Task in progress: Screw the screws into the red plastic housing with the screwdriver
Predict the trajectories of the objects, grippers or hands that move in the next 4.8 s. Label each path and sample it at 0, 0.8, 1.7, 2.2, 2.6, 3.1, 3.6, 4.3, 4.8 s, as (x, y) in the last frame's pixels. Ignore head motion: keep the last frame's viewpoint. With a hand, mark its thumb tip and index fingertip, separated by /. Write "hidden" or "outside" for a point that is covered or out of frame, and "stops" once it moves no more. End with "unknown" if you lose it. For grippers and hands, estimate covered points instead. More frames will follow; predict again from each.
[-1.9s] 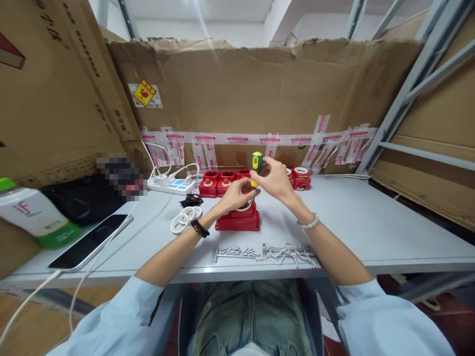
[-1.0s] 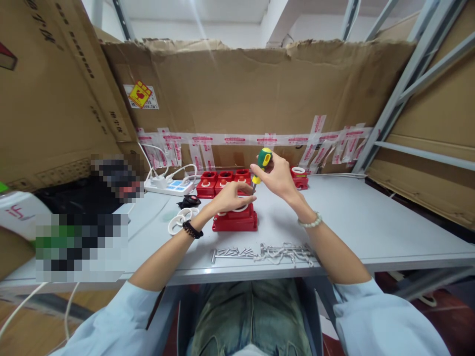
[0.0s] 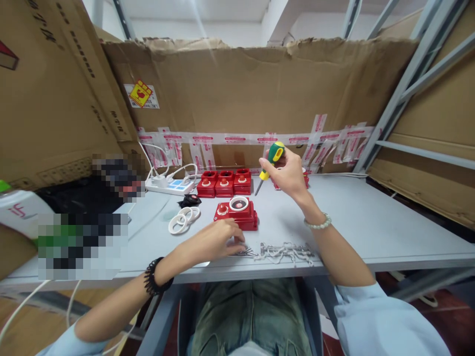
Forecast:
green and yellow screwdriver: (272, 158) (268, 163) (271, 162) (272, 164) (273, 163) (272, 164) (240, 180) (239, 185) (242, 184)
red housing cover: (235, 210) (235, 210) (235, 210) (235, 210) (235, 210) (234, 210) (250, 213) stops
red housing base: (239, 224) (239, 224) (239, 224) (239, 224) (239, 224) (236, 225) (255, 224) stops
left hand: (245, 249)/(245, 248) (232, 235)/(233, 236) (229, 235)/(239, 233) (229, 236)/(237, 238) (243, 247)/(249, 248) (225, 224)/(228, 207) (246, 230)/(245, 205) (251, 228)/(246, 215) (246, 218)/(247, 206)
right hand: (260, 159)/(266, 158) (257, 163)/(266, 148) (260, 164)/(267, 150) (260, 167)/(268, 152) (260, 167)/(269, 152) (259, 167)/(268, 153) (230, 184)/(233, 166) (228, 187)/(233, 173) (233, 194)/(227, 173)

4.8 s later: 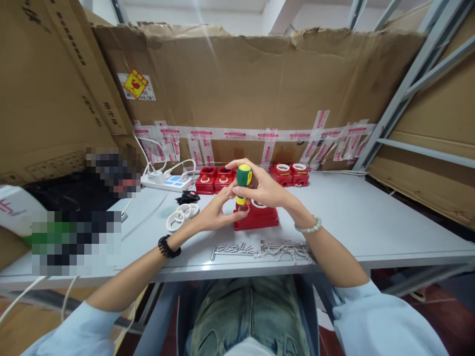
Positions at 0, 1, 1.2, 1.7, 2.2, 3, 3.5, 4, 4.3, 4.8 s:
green and yellow screwdriver: (243, 181) (242, 177) (242, 177) (247, 180) (246, 178) (237, 176) (243, 178) (244, 176) (251, 170) (263, 163)
left hand: (246, 216)/(247, 204) (245, 211)/(247, 212) (248, 213)/(243, 213) (246, 211)/(240, 211) (247, 209)/(242, 209) (246, 211)/(242, 212) (246, 208)/(241, 204) (239, 216)/(236, 217) (237, 211)/(236, 211) (244, 251)/(248, 251)
right hand: (233, 191)/(227, 169) (232, 183)/(228, 158) (229, 184)/(231, 166) (228, 182)/(232, 168) (228, 181)/(235, 170) (231, 184)/(237, 178) (228, 183)/(240, 181) (231, 182)/(238, 180) (235, 174)/(242, 167) (247, 163)/(254, 158)

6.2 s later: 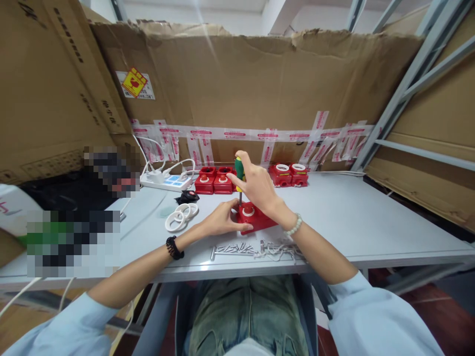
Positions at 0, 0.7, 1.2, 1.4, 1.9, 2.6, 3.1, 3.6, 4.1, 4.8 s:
green and yellow screwdriver: (240, 171) (245, 170) (244, 171) (244, 171) (240, 170) (251, 171) (249, 172) (247, 172) (248, 172) (259, 166)
left hand: (253, 227)/(245, 213) (245, 196)/(246, 198) (246, 197)/(244, 198) (248, 198)/(240, 198) (248, 199)/(239, 199) (249, 199)/(248, 188) (248, 198)/(245, 196) (247, 198)/(246, 192) (245, 199)/(242, 200) (244, 200)/(239, 201)
right hand: (231, 174)/(234, 158) (236, 174)/(237, 160) (232, 171)/(238, 165) (231, 172)/(238, 166) (230, 174)/(234, 160) (236, 170)/(242, 159) (235, 171)/(240, 162) (233, 172)/(239, 168) (234, 172)/(240, 166) (241, 161)/(250, 166)

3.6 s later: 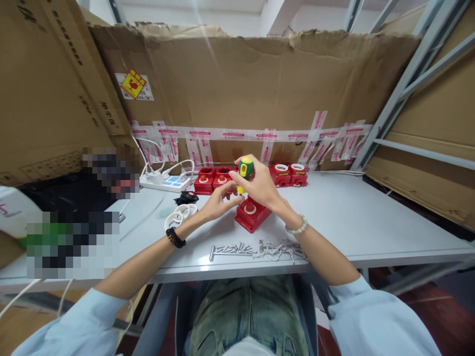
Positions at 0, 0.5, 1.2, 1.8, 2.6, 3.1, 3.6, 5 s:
green and yellow screwdriver: (245, 172) (246, 172) (257, 166) (278, 157) (292, 155) (290, 163) (275, 173) (272, 179)
red housing cover: (254, 207) (254, 207) (254, 207) (254, 207) (257, 203) (256, 187) (249, 177) (254, 172)
white plastic ring: (259, 192) (259, 192) (259, 192) (259, 192) (259, 192) (256, 178) (246, 167) (241, 173)
left hand: (245, 198)/(245, 192) (244, 199)/(241, 200) (243, 200)/(238, 201) (243, 206)/(233, 213) (253, 215)/(246, 199) (258, 203)/(249, 175) (252, 190)/(245, 168) (244, 188)/(248, 184)
right hand: (231, 173)/(237, 168) (232, 172)/(238, 166) (239, 161)/(248, 166) (264, 145)/(269, 156) (278, 141)/(281, 153) (272, 157)/(278, 160) (255, 174)/(255, 162) (249, 189)/(257, 150)

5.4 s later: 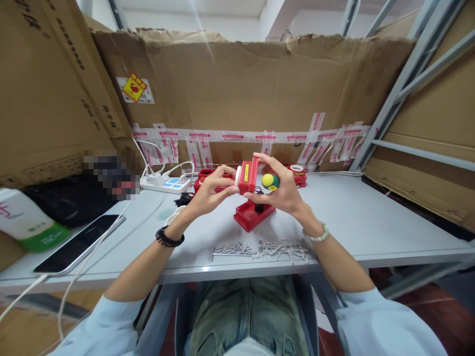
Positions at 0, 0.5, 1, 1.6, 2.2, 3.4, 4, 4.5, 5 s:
green and yellow screwdriver: (270, 182) (257, 198) (268, 184) (249, 203) (253, 200) (266, 187) (272, 181) stops
red housing cover: (249, 176) (239, 185) (247, 176) (245, 174) (248, 175) (251, 172) (257, 166) stops
white plastic ring: (238, 176) (227, 184) (236, 174) (229, 175) (232, 174) (191, 214) (166, 230) stops
left hand: (241, 188)/(242, 192) (231, 167)/(234, 186) (237, 182)/(242, 179) (232, 170)/(234, 173) (234, 173)/(235, 177) (201, 216)/(202, 213) (252, 218)/(252, 213) (254, 219)/(249, 211) (189, 201)/(179, 208)
right hand: (247, 194)/(253, 155) (251, 196)/(232, 176) (249, 190)/(250, 155) (247, 190)/(226, 182) (252, 188)/(230, 177) (252, 187)/(256, 155) (251, 183)/(265, 147) (253, 182)/(266, 148) (255, 180)/(267, 146)

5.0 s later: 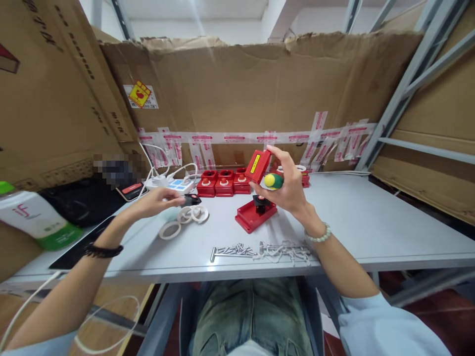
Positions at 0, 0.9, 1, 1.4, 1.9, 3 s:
green and yellow screwdriver: (272, 181) (277, 177) (278, 177) (275, 178) (274, 179) (286, 167)
red housing cover: (258, 166) (263, 162) (263, 163) (260, 165) (260, 165) (261, 203)
black plastic plate: (260, 200) (259, 197) (259, 197) (185, 191) (189, 200) (189, 200)
right hand: (255, 181)/(266, 147) (259, 178)/(271, 145) (259, 178)/(271, 145) (257, 179)/(268, 146) (255, 180)/(267, 146) (273, 167)/(276, 163)

